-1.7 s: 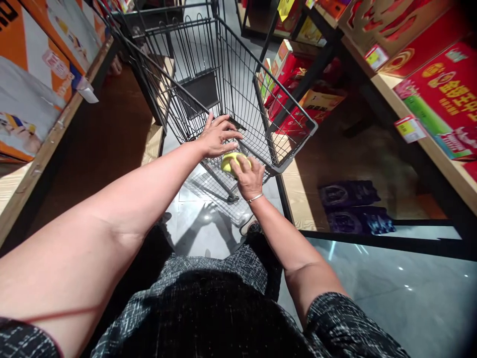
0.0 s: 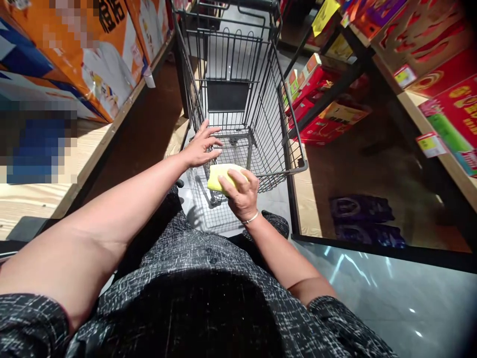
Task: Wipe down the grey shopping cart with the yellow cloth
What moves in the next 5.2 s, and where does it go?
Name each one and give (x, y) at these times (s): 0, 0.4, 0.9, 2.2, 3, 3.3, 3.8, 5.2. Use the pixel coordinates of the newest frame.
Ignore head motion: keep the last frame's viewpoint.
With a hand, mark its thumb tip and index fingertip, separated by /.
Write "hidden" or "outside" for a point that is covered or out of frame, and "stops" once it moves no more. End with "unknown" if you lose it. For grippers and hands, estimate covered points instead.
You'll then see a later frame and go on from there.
grey wire shopping cart: (231, 117) (229, 117) (230, 118) (223, 108) stops
yellow cloth: (223, 177) (210, 182) (214, 204) (234, 156) (207, 163) (249, 169) (205, 177) (255, 177)
left hand: (221, 153)/(221, 149) (213, 151)/(213, 146) (211, 151)/(211, 146) (222, 165)/(220, 162) (198, 146)/(203, 139) (197, 146)/(203, 138) (204, 147)/(201, 153) (222, 167)/(220, 156)
right hand: (227, 188)/(215, 179) (211, 194)/(198, 187) (216, 208)/(209, 208) (230, 166)/(242, 143) (214, 170)/(199, 153) (258, 176)/(247, 158) (208, 186)/(198, 181) (259, 183)/(251, 173)

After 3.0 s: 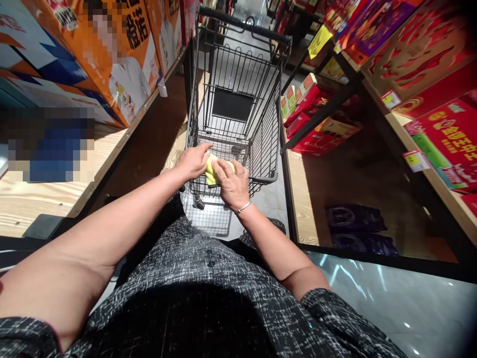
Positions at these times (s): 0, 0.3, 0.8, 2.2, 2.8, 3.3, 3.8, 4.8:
grey wire shopping cart: (231, 121) (230, 121) (230, 121) (232, 119) (232, 116) (233, 116) (234, 117) (264, 122)
yellow cloth: (216, 169) (255, 176) (211, 183) (259, 184) (250, 180) (247, 166) (262, 148) (256, 154)
left hand: (209, 153)/(212, 146) (207, 152)/(212, 145) (213, 154)/(209, 159) (230, 174)/(228, 163) (223, 178)/(228, 165) (225, 177)/(227, 168) (233, 175)/(225, 169) (249, 153)/(252, 152)
right hand: (222, 176)/(209, 159) (263, 183)/(253, 166) (213, 191)/(204, 186) (263, 189)/(256, 180) (254, 192)/(249, 179) (255, 169)/(246, 164) (265, 143)/(263, 148) (259, 168)/(256, 150)

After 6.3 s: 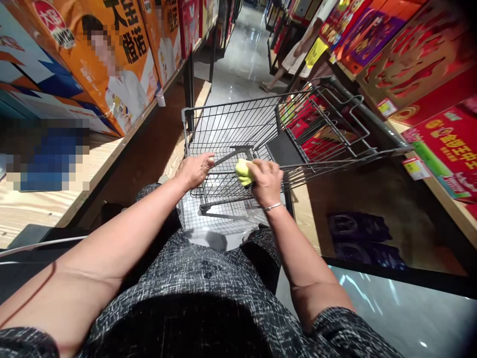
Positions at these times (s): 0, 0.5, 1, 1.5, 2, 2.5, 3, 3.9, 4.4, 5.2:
grey wire shopping cart: (265, 147) (265, 149) (262, 152) (262, 156) (259, 160) (258, 159) (259, 159) (262, 159) (259, 159) (253, 158)
yellow cloth: (244, 171) (247, 169) (202, 194) (216, 179) (212, 201) (239, 187) (204, 173) (219, 169) (303, 182) (220, 197)
left hand: (213, 157)/(214, 155) (209, 156)/(213, 172) (201, 154)/(204, 173) (195, 150)/(195, 166) (209, 162)/(215, 169) (206, 175)/(209, 168) (197, 158)/(206, 150) (210, 181)/(217, 166) (216, 178)/(220, 163) (209, 167)/(210, 161)
right hand: (254, 175)/(246, 165) (254, 183)/(252, 161) (203, 203)/(196, 201) (218, 188)/(211, 178) (209, 206)/(204, 205) (242, 193)/(235, 185) (211, 185)/(201, 174) (224, 182)/(216, 166) (303, 198)/(307, 176) (222, 205)/(216, 200)

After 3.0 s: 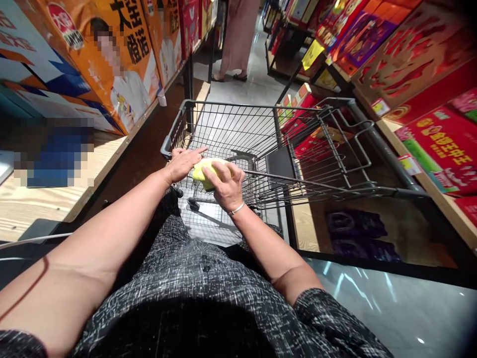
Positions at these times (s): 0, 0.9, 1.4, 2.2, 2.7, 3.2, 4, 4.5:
grey wire shopping cart: (259, 157) (262, 157) (259, 157) (253, 156) (250, 153) (255, 151) (261, 146) (265, 148)
yellow cloth: (206, 171) (221, 166) (302, 179) (221, 195) (266, 177) (235, 189) (245, 187) (284, 169)
left hand: (199, 156)/(208, 148) (212, 179)/(219, 164) (218, 176)/(221, 161) (211, 165)/(212, 159) (225, 153)/(229, 151) (229, 148)/(227, 151) (229, 144)/(230, 145) (247, 172)/(255, 152)
right hand: (212, 182)/(204, 171) (226, 179)/(218, 164) (302, 194)/(305, 173) (223, 202)/(217, 198) (263, 183)/(259, 174) (239, 195)/(234, 188) (245, 193)/(240, 188) (289, 182)/(287, 164)

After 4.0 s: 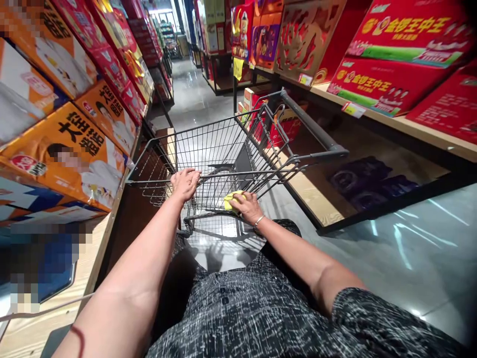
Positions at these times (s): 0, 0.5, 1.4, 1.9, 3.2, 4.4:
grey wire shopping cart: (226, 161) (228, 162) (224, 155) (225, 155) (217, 158) (193, 164)
yellow cloth: (233, 201) (251, 171) (259, 168) (236, 197) (300, 151) (195, 162)
left hand: (198, 174)/(201, 173) (224, 188)/(222, 169) (233, 175)/(236, 160) (230, 178)/(236, 161) (233, 182)/(237, 169) unknown
right hand: (236, 206)/(229, 203) (260, 179)/(250, 166) (264, 178)/(255, 168) (238, 201)/(232, 200) (314, 158)/(294, 145) (210, 170)/(187, 157)

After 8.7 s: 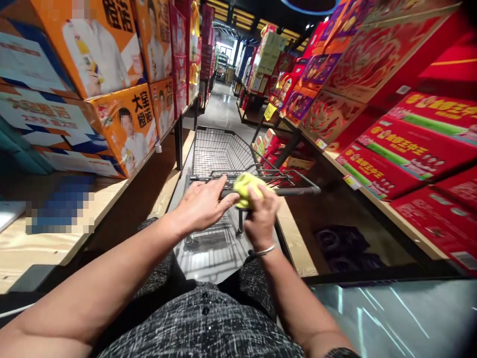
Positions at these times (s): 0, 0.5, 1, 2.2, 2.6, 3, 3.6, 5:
grey wire shopping cart: (227, 169) (228, 169) (225, 165) (223, 164) (224, 168) (230, 173) (229, 176) (229, 188)
yellow cloth: (248, 189) (269, 188) (265, 183) (249, 174) (242, 178) (235, 180) (194, 182) (211, 163)
left hand: (237, 194)/(229, 178) (213, 192)/(205, 185) (212, 180)/(211, 166) (245, 199)/(239, 192) (225, 185)/(220, 189) (215, 177)/(213, 184) (179, 153)/(189, 170) (198, 158)/(198, 164)
right hand: (249, 208)/(244, 186) (281, 204)/(269, 185) (274, 196)/(269, 181) (259, 185)/(252, 175) (251, 191)/(244, 180) (235, 194)/(238, 175) (198, 193)/(184, 186) (215, 172)/(209, 161)

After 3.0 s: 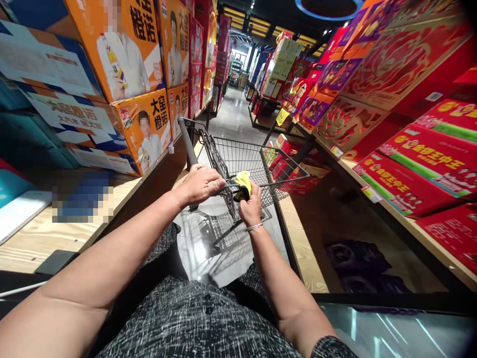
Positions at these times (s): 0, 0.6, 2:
grey wire shopping cart: (238, 177) (238, 180) (237, 192)
yellow cloth: (243, 184) (202, 184) (220, 166)
left hand: (224, 180)/(221, 187) (191, 155)/(199, 172) (208, 160)/(207, 166)
right hand: (243, 198)/(246, 180) (206, 195)/(193, 187) (224, 175)/(218, 164)

